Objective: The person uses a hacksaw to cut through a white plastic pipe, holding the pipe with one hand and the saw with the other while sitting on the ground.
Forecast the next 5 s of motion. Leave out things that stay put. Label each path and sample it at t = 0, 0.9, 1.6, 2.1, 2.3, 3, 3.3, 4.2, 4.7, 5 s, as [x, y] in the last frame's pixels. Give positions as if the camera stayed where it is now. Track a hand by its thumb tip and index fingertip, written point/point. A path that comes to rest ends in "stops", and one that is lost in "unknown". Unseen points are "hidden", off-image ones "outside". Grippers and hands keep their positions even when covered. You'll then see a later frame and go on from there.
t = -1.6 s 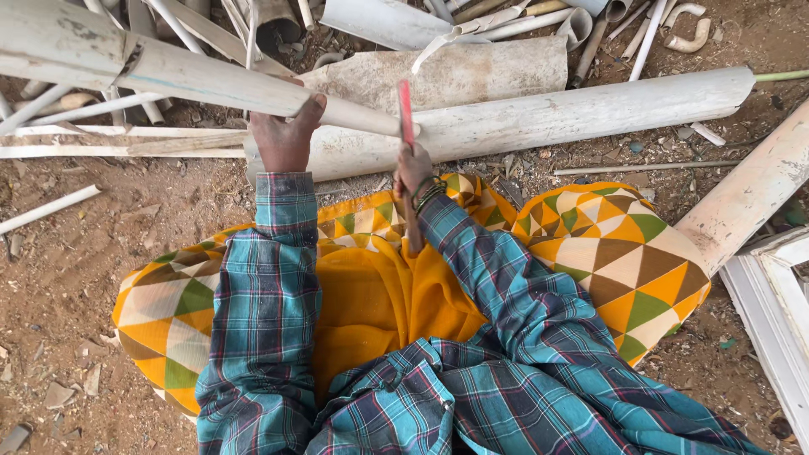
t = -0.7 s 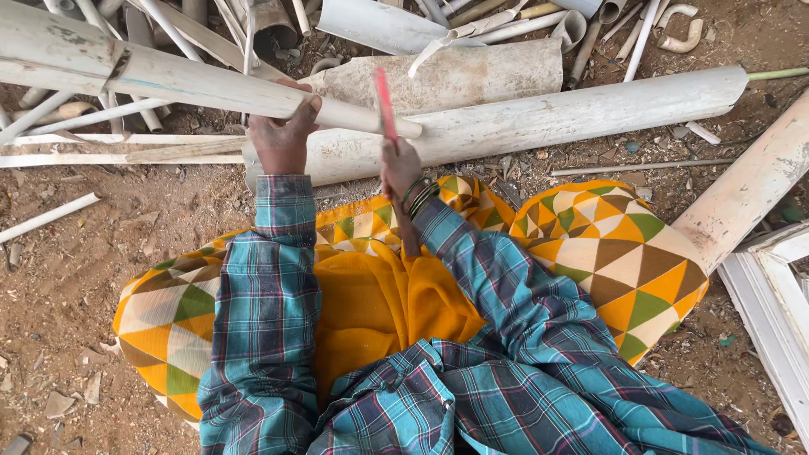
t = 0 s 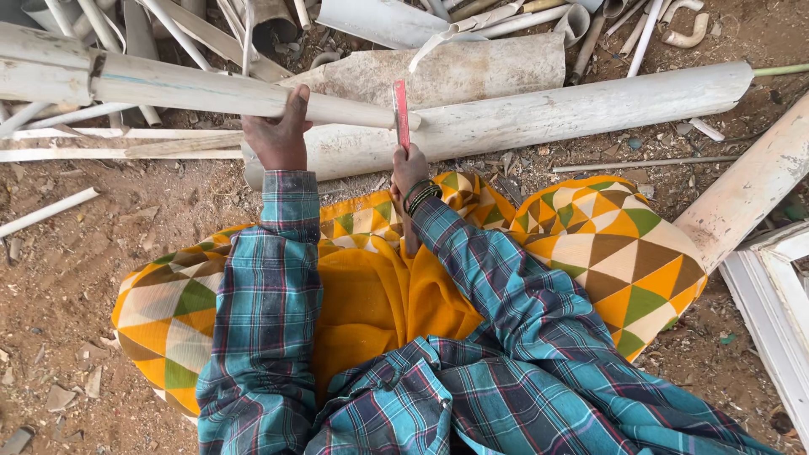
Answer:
long white plastic pipe with collar: [202, 90] [207, 90] [214, 88] [236, 93] [230, 88] [238, 96] [228, 100] [234, 103] [210, 103] [212, 110]
red-bladed hand saw: [404, 143] [382, 139] [422, 148] [405, 136] [388, 137] [371, 140] [416, 149] [392, 144] [361, 141] [370, 140]
left hand: [303, 85]/[287, 91] [312, 92]/[297, 90] [319, 115]/[301, 89] [340, 125]/[323, 100] [329, 120]/[315, 94] [335, 126]/[320, 99] [315, 118]/[298, 95] [336, 101]/[312, 96] [297, 89]/[277, 90] [307, 101]/[284, 97]
right hand: [396, 144]/[392, 151] [375, 143]/[373, 142] [415, 144]/[412, 160] [400, 135]/[400, 138] [388, 147]/[392, 143] [380, 150]/[385, 147] [407, 147]/[410, 148] [389, 146]/[384, 155] [366, 149]/[364, 156] [368, 146]/[362, 150]

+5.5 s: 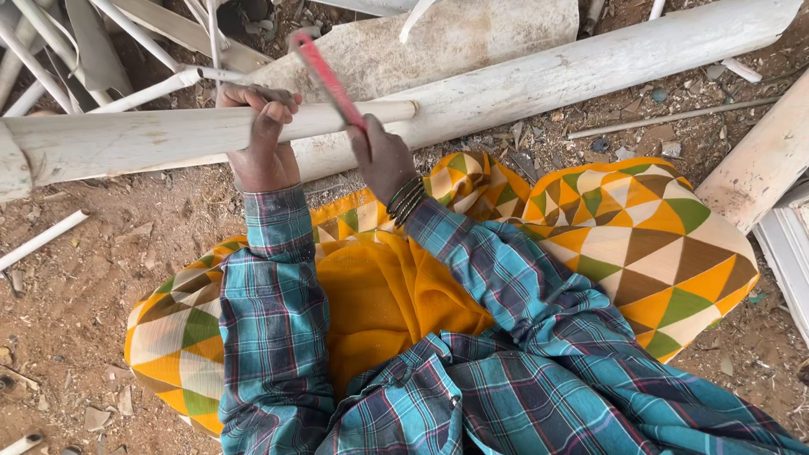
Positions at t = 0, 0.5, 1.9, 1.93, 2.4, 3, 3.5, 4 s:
long white plastic pipe with collar: [171, 134] [161, 134] [196, 140] [191, 141] [194, 138] [180, 141] [171, 148] [164, 145]
red-bladed hand saw: [359, 126] [403, 135] [351, 126] [343, 133] [371, 130] [400, 133] [339, 145] [398, 128]
left hand: [279, 106]/[259, 107] [245, 92]/[235, 102] [305, 118]/[283, 112] [302, 116]/[279, 110] [297, 110]/[277, 109] [263, 102]/[245, 107] [236, 106]/[236, 114] [230, 109]/[232, 116]
right hand: [361, 134]/[368, 136] [396, 140]/[400, 132] [359, 151]/[361, 144] [363, 150]/[365, 141] [375, 152]/[376, 136] [391, 140]/[394, 137] [351, 154]/[351, 149] [395, 132]/[395, 128]

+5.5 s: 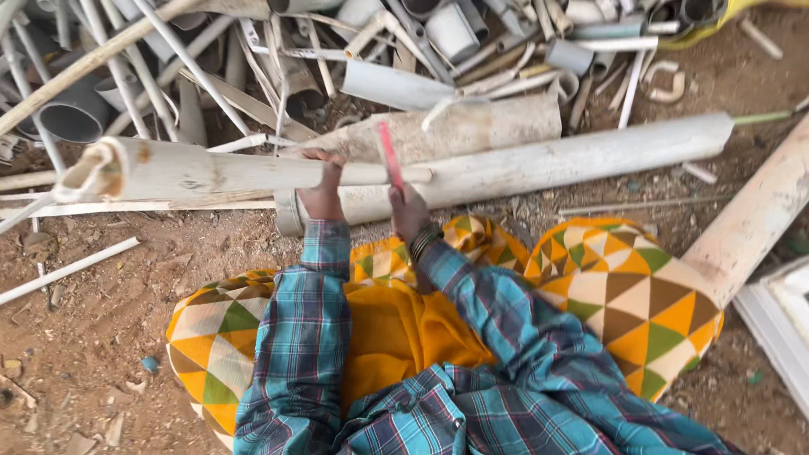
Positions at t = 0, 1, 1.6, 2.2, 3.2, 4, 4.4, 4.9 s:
long white plastic pipe with collar: [234, 173] [259, 162] [252, 160] [239, 154] [245, 164] [280, 165] [281, 165] [214, 172]
red-bladed hand saw: [398, 187] [377, 170] [401, 180] [400, 173] [385, 179] [381, 188] [383, 190] [342, 203]
left hand: [339, 155]/[324, 155] [348, 153]/[300, 118] [344, 151]/[299, 115] [345, 145]/[313, 112] [324, 146]/[297, 122] [321, 145]/[296, 133] [321, 141]/[295, 135] [288, 136]/[273, 138]
right hand: [393, 188]/[395, 194] [382, 190]/[387, 186] [394, 181]/[400, 177] [393, 188]/[399, 182] [377, 189]/[385, 181] [375, 204]/[383, 193] [376, 203]/[383, 196] [357, 223]/[362, 215]

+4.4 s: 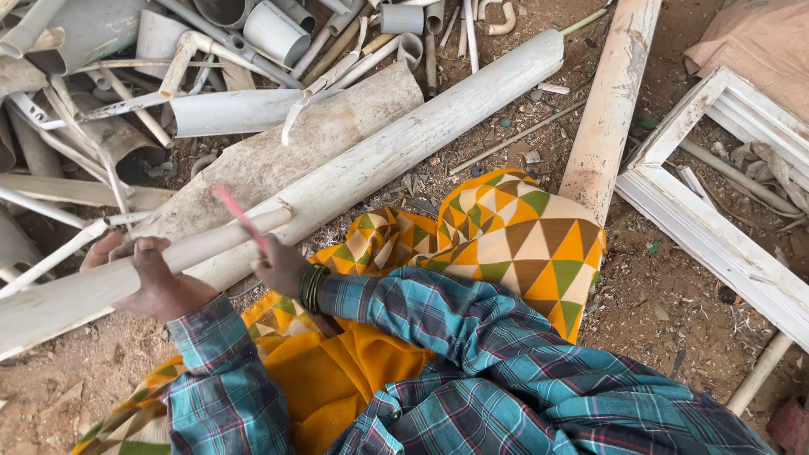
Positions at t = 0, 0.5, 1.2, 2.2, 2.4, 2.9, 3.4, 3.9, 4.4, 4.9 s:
long white plastic pipe with collar: [101, 283] [7, 328] [11, 310] [3, 303] outside outside outside outside [30, 283] [68, 271]
red-bladed hand saw: [263, 244] [223, 275] [258, 248] [259, 241] [258, 240] [215, 254] [255, 231] [293, 223] [299, 236] [299, 237]
left hand: [143, 236]/[108, 240] [97, 246]/[82, 253] [115, 238]/[83, 243] [130, 228]/[108, 225] [128, 227]/[106, 225] [122, 235]/[106, 235] [123, 239]/[112, 240] [91, 247]/[88, 247] [128, 222]/[122, 223] [152, 225]/[119, 225]
right hand: [260, 262]/[266, 250] [248, 288]/[251, 278] [251, 263]/[255, 250] [252, 253]/[254, 244] [253, 251]/[257, 245] [234, 277]/[231, 265] [250, 247]/[255, 234] [286, 238]/[290, 231] [290, 244]/[288, 235] [282, 244]/[288, 239]

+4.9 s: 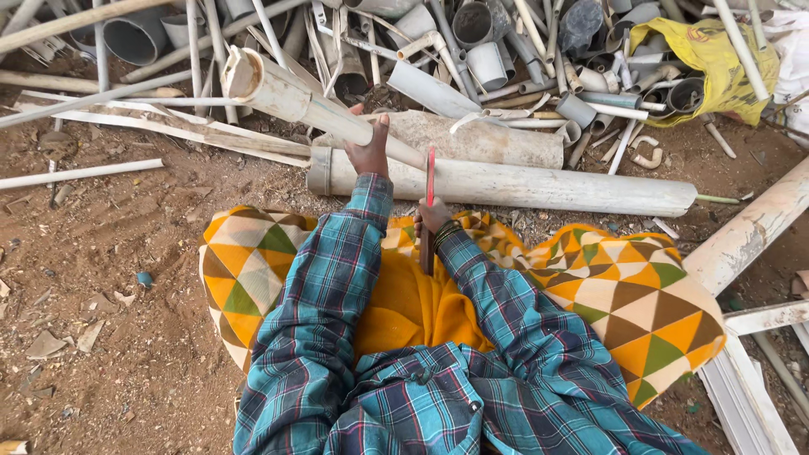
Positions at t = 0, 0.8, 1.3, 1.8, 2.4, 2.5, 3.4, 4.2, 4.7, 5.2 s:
long white plastic pipe with collar: [322, 114] [252, 107] [278, 117] [292, 118] [271, 124] [268, 124] [313, 130] [300, 124] [337, 161] [300, 155]
red-bladed hand saw: [430, 201] [427, 187] [410, 170] [413, 177] [404, 198] [431, 213] [409, 188] [391, 186] [396, 196] [396, 196]
left hand: [384, 120]/[364, 109] [347, 115]/[338, 118] [357, 113]/[355, 119] [364, 110]/[359, 108] [359, 122]/[348, 119] [357, 122]/[348, 120] [386, 126]/[375, 121] [379, 118]/[364, 110] [389, 131]/[374, 125] [362, 127]/[352, 127]
right hand: [418, 197]/[420, 198] [428, 200]/[429, 173] [406, 183]/[413, 159] [409, 181]/[409, 164] [405, 205]/[399, 214] [420, 211]/[411, 222] [407, 195]/[402, 202] [393, 202]/[392, 207] stops

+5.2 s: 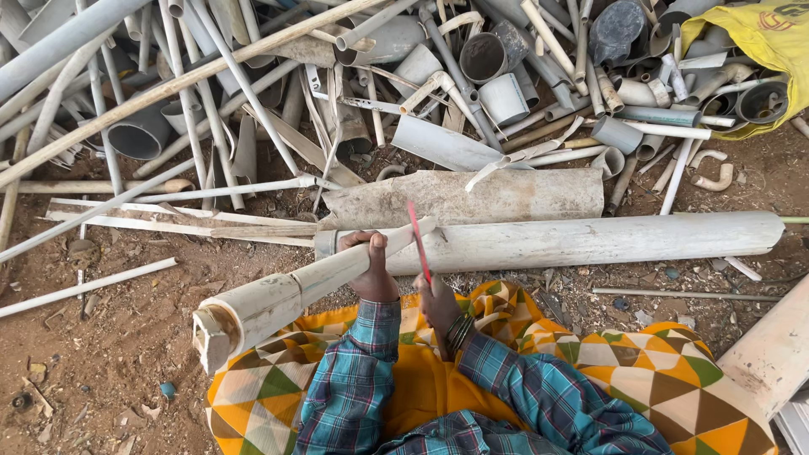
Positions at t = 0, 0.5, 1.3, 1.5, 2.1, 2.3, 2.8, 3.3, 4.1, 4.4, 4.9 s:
long white plastic pipe with collar: [316, 281] [302, 273] [291, 262] [290, 261] [266, 255] [274, 249] [338, 237] [284, 246] [337, 240] [296, 243] [294, 245]
red-bladed hand saw: [426, 272] [418, 267] [425, 263] [422, 264] [422, 259] [403, 258] [414, 259] [458, 255] [444, 255] [417, 258] [464, 250]
left hand: [377, 235]/[367, 235] [377, 235]/[368, 236] [366, 230]/[357, 230] [365, 230]/[357, 229] [355, 231]/[350, 231] [336, 229]/[327, 223] [355, 233]/[313, 222] [348, 228]/[309, 225] [350, 224]/[309, 215] [356, 228]/[333, 222] [354, 225]/[334, 219]
right hand: [422, 278]/[418, 286] [418, 274]/[415, 279] [418, 268]/[417, 272] [416, 272]/[415, 278] [424, 269]/[426, 268] [413, 272]/[411, 274] [422, 267]/[418, 271] [444, 258]/[436, 268] [439, 247]/[436, 250] [433, 257]/[422, 272] [454, 251]/[457, 252]

